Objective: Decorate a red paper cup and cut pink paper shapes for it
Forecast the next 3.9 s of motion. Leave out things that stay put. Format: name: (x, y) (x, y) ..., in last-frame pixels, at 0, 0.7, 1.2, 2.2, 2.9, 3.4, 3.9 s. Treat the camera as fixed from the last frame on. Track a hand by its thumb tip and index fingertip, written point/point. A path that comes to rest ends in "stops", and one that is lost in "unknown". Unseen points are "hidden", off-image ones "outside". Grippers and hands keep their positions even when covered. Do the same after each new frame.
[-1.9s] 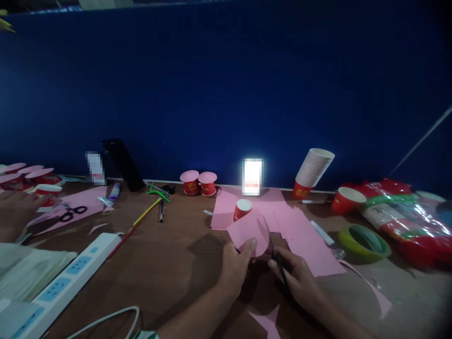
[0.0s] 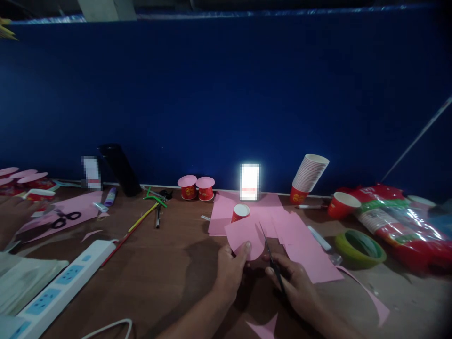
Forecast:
left hand: (250, 242)/(252, 246) (253, 244)/(254, 251) (253, 244)/(254, 251) (251, 242)/(253, 248) (254, 245)/(255, 255) (254, 246)/(254, 257) (251, 242)/(250, 248)
right hand: (268, 268)/(261, 260) (268, 268)/(261, 260) (269, 267)/(262, 262) (269, 268)/(263, 261) (270, 266)/(266, 264) (271, 264)/(268, 265) (271, 265)/(266, 261)

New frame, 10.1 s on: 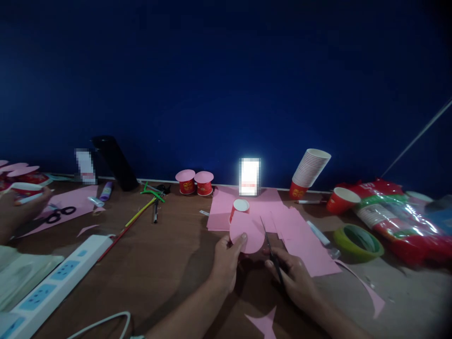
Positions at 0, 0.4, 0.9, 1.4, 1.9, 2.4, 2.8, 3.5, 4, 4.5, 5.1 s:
rounded pink paper cutout: (247, 232) (249, 233) (250, 235) (248, 234) (247, 233) (246, 232) (246, 232) (245, 231) (245, 230) (257, 241) (257, 237)
black-handled scissors: (272, 253) (273, 253) (274, 254) (274, 254) (273, 253) (273, 254) (273, 254) (272, 255) (275, 246) (283, 239) (283, 241)
left hand: (246, 233)/(246, 235) (247, 236)/(248, 238) (248, 236)/(249, 238) (247, 234)/(248, 236) (245, 233)/(246, 238) (244, 232)/(245, 236) (243, 231)/(244, 235) (242, 230)/(243, 231) (241, 229)/(242, 230) (254, 240)/(255, 240) (261, 244)/(259, 249)
right hand: (268, 261)/(261, 256) (268, 260)/(260, 253) (269, 260)/(262, 254) (268, 261)/(262, 252) (268, 261)/(262, 255) (268, 262)/(262, 255) (268, 262)/(262, 256) (268, 264)/(262, 256) (271, 256)/(266, 253) (269, 254)/(271, 236) (267, 252)/(270, 237)

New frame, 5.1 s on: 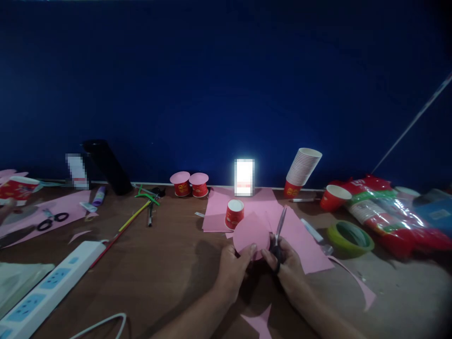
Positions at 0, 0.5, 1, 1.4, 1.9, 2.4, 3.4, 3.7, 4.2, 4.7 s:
rounded pink paper cutout: (251, 236) (241, 231) (243, 232) (243, 232) (243, 233) (243, 233) (242, 232) (242, 233) (243, 233) (245, 234)
black-handled scissors: (277, 239) (266, 247) (266, 248) (266, 248) (266, 249) (266, 249) (266, 249) (266, 250) (268, 246) (268, 247)
left hand: (255, 243)/(254, 248) (246, 238)/(246, 240) stops
right hand: (260, 251)/(264, 236) (262, 258)/(256, 243) (261, 259)/(253, 247) (262, 259)/(254, 247) (262, 258)/(253, 246) (262, 257)/(254, 245) (262, 258)/(256, 247) (262, 258)/(256, 249) (264, 255)/(258, 244) (264, 257)/(256, 248)

